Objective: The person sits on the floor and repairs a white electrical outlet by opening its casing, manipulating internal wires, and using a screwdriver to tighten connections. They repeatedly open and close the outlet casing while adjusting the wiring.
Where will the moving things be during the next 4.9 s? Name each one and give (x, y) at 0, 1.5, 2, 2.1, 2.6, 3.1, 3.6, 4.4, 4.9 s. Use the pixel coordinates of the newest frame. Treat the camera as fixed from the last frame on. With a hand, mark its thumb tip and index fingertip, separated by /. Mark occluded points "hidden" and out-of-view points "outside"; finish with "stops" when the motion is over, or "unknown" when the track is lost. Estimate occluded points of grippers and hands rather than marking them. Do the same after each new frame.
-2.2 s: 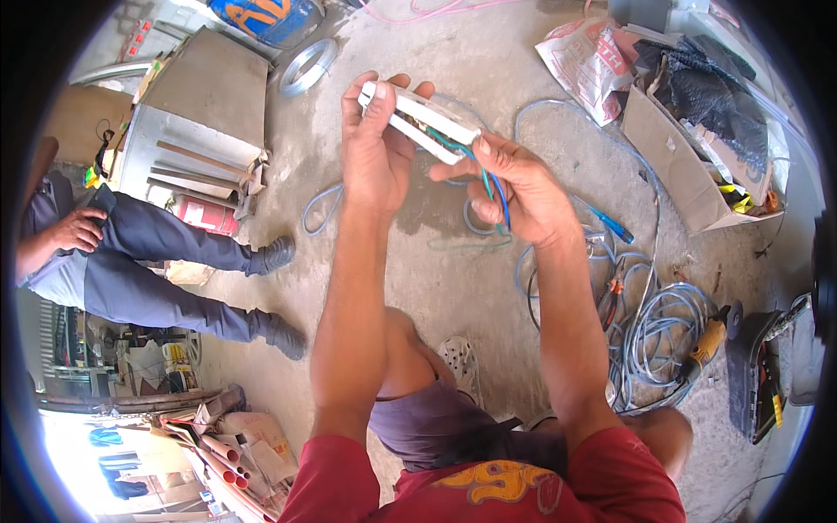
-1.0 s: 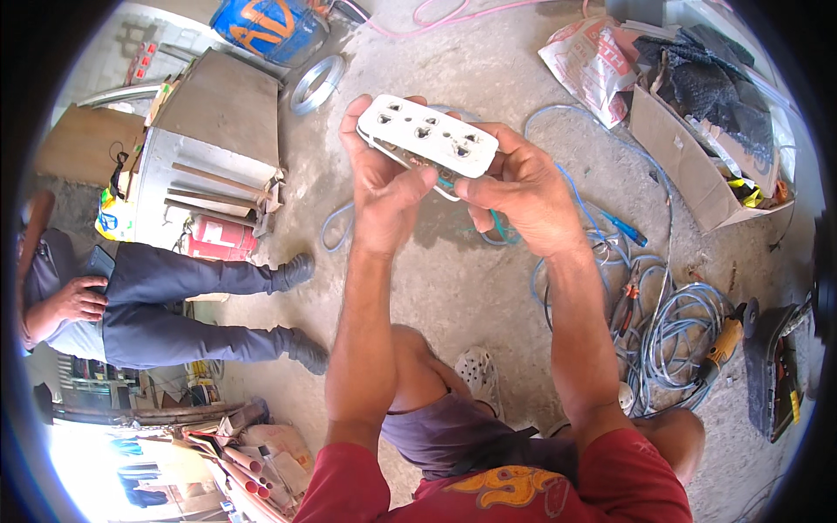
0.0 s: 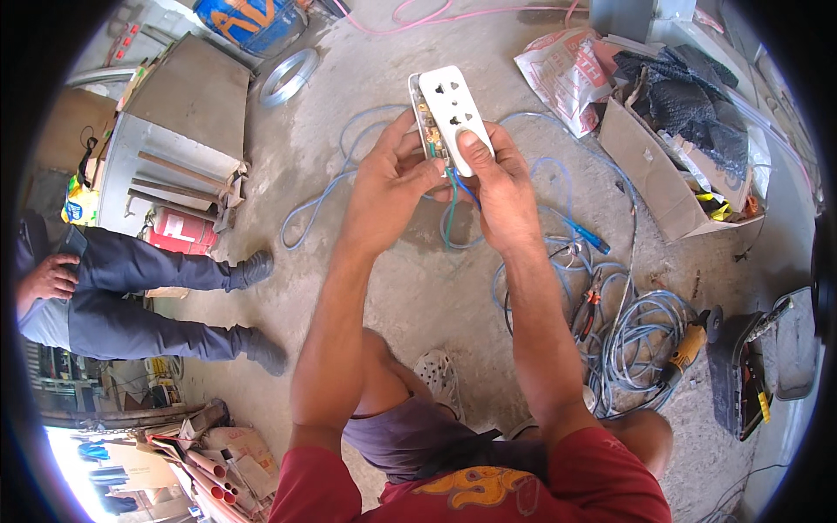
white outlet cover: (455, 118) (448, 132) (438, 123) (451, 111) (466, 105) (587, 130) (501, 339) stops
outlet base with wires: (429, 131) (420, 137) (407, 131) (412, 116) (408, 108) (428, 119) (388, 237) (418, 279) (430, 279)
left hand: (437, 167)/(417, 108) (439, 161)/(434, 148) (443, 157)/(428, 140) (439, 151)/(422, 134) (436, 151)/(408, 119) (434, 166)/(376, 79) (403, 259)/(360, 226) (425, 294)/(423, 271) (438, 280)/(430, 276)
right hand: (471, 127)/(457, 130) (461, 181)/(457, 138) (455, 169)/(454, 135) (456, 160)/(460, 132) (457, 159)/(474, 140) (559, 166)/(558, 161) (514, 327)/(512, 307) (452, 280)/(448, 273) (456, 280)/(456, 273)

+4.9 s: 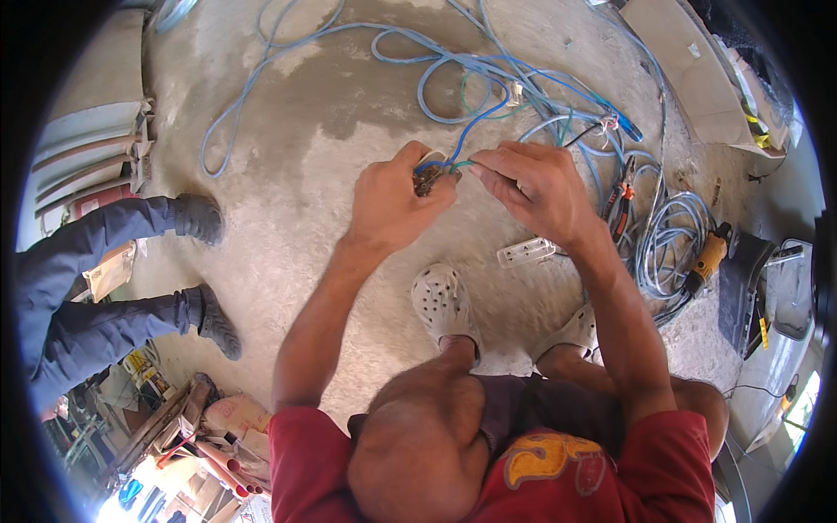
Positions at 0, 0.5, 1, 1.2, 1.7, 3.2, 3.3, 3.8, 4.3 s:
white outlet cover: (527, 252) (527, 252) (527, 252) (527, 252) (527, 252) (527, 252) (527, 252) (507, 229) (537, 160)
outlet base with wires: (429, 177) (434, 169) (445, 194) (453, 192) (453, 205) (463, 219) (439, 189) (436, 164) (468, 147)
left hand: (443, 178)/(427, 173) (454, 167)/(437, 171) (446, 157)/(452, 174) (457, 170)/(456, 182) (448, 173)/(458, 184) (463, 180)/(476, 180) (424, 148)/(439, 150) (407, 115)/(430, 117) (437, 101)/(453, 107)
right hand: (483, 178)/(482, 166) (491, 162)/(477, 150) (480, 160)/(478, 158) (469, 168)/(477, 176) (463, 170)/(467, 169) (464, 161)/(468, 167) (488, 171)/(492, 152) (523, 242)/(513, 222) (560, 154)/(532, 131)

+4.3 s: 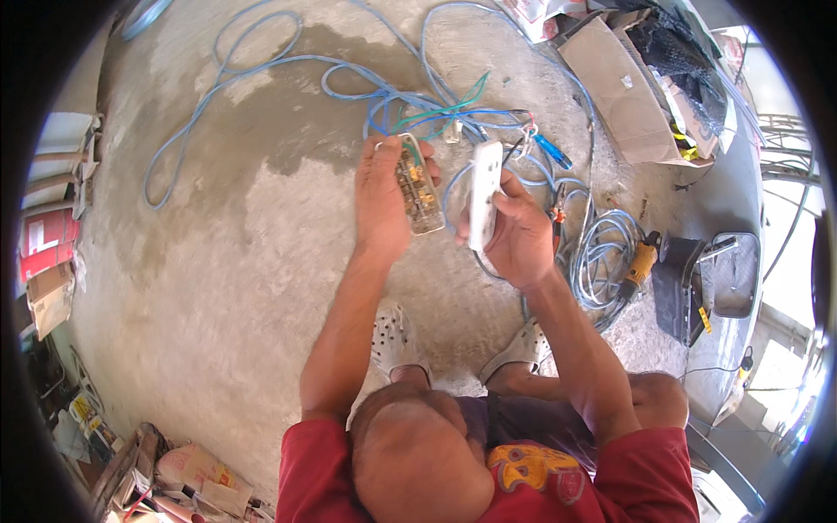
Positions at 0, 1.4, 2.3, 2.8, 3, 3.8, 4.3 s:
white outlet cover: (484, 195) (521, 198) (480, 215) (484, 205) (475, 200) (481, 212) (434, 227)
outlet base with wires: (417, 184) (432, 193) (446, 177) (448, 194) (455, 203) (477, 215) (439, 222)
left hand: (391, 140)/(405, 146) (401, 142)/(430, 141) (407, 145)/(453, 144) (397, 145)/(450, 136) (415, 152)/(471, 146) (489, 207)/(480, 166) (420, 234)/(437, 192)
right hand: (503, 188)/(476, 168) (563, 200)/(499, 167) (501, 244)/(514, 211) (469, 245)/(510, 213) (465, 238)/(502, 213) (465, 252)/(503, 222) (443, 252)/(461, 226)

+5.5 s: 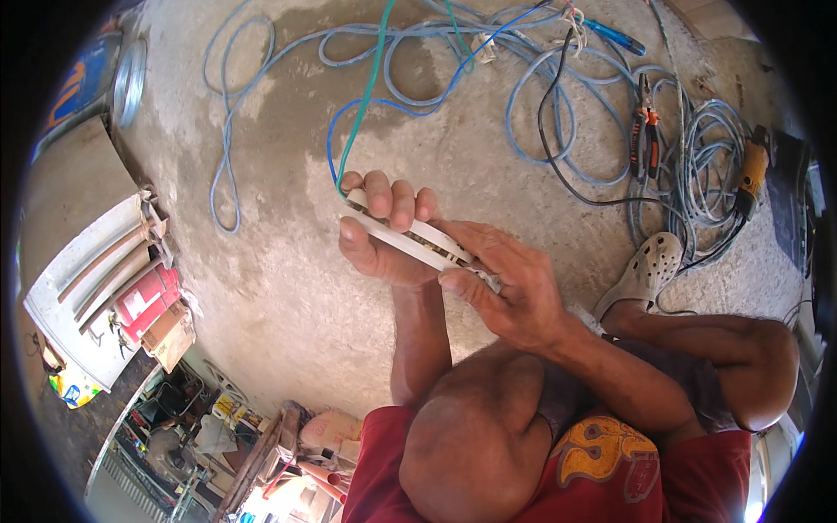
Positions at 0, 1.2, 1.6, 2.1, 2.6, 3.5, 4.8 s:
white outlet cover: (403, 242) (541, 143) (452, 211) (448, 176) (447, 162) (430, 266) (185, 283)
outlet base with wires: (425, 233) (544, 138) (455, 212) (451, 177) (450, 164) (434, 265) (186, 279)
left hand: (341, 230)/(350, 184) (566, 153)/(545, 119) (466, 206)/(453, 195) (439, 191)/(424, 177) (444, 197)/(439, 173) (455, 288)/(455, 263) (196, 276)/(180, 227)
right hand: (446, 279)/(447, 225) (569, 141)/(542, 106) (471, 191)/(456, 185) (443, 158)/(437, 162) (444, 128)/(428, 146) (424, 250)/(417, 255) (647, 109)/(649, 101)

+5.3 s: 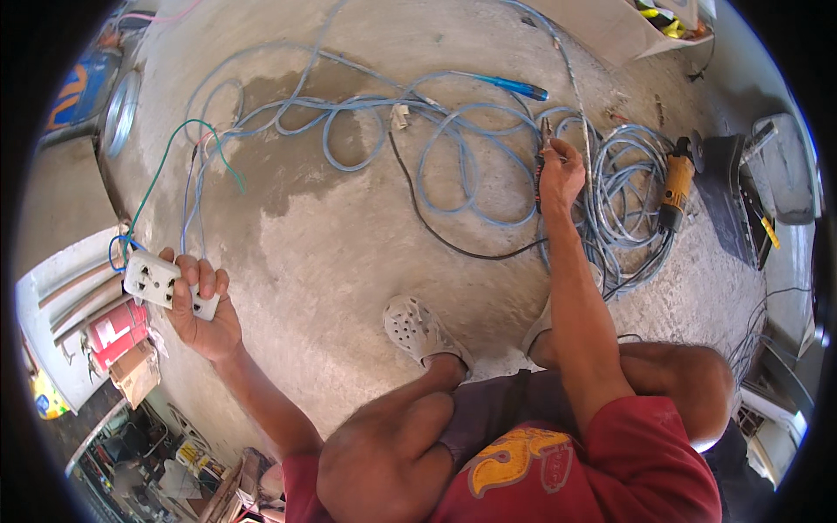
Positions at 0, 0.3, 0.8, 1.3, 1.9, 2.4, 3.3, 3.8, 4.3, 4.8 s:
white outlet cover: (170, 285) (173, 288) (202, 279) (236, 304) (221, 313) (211, 303) (230, 248) (283, 159) (256, 198) (283, 183)
outlet base with wires: (170, 282) (173, 287) (202, 279) (236, 301) (222, 310) (213, 300) (231, 246) (284, 158) (257, 197) (284, 182)
coiled light blue cable: (630, 190) (630, 190) (630, 190) (630, 190) (630, 190) (630, 190) (634, 190) (644, 226) (638, 224) (638, 224)
left hand: (178, 287)/(169, 248) (182, 287)/(172, 251) (221, 282)/(208, 247) (267, 299)/(246, 269) (250, 306)/(230, 280) (246, 298)/(224, 261) (265, 249)/(243, 201) (314, 167)/(304, 124) (283, 199)/(270, 163) (314, 189)/(301, 149)
right hand: (550, 149)/(552, 142) (538, 147)/(539, 136) (530, 151)/(531, 142) (516, 157)/(518, 147) (509, 125)/(512, 114) (443, 138)/(447, 120) (585, 162)/(594, 149) (608, 223)/(622, 214) (599, 166)/(624, 151) (653, 210)/(676, 211)

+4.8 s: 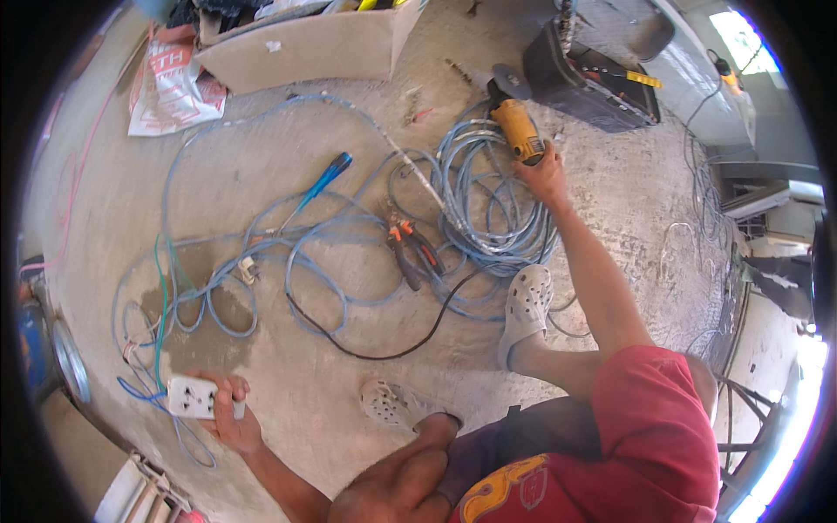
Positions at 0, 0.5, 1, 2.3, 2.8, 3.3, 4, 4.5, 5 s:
white outlet cover: (203, 399) (187, 375) (204, 362) (237, 312) (233, 353) (249, 372) (248, 394) (221, 395) (136, 301)
outlet base with wires: (203, 397) (187, 373) (204, 360) (237, 311) (232, 354) (248, 375) (249, 392) (222, 394) (137, 299)
yellow angle grinder: (517, 128) (591, 172) stops
left hand: (222, 391)/(197, 364) (205, 368)/(181, 340) (220, 358)/(198, 329) (247, 314)/(239, 286) (202, 376)/(227, 313) (222, 393)/(242, 341) (230, 408)/(253, 371) (201, 396)/(219, 358) (116, 292)/(135, 262)
right hand: (521, 164)/(543, 146) (585, 205)/(607, 192) (476, 120)/(469, 103) (472, 154)/(471, 149) (294, 294)/(296, 285) (247, 370)/(247, 366) (245, 389)/(229, 369) (223, 403)/(196, 371) (568, 118)/(564, 102)

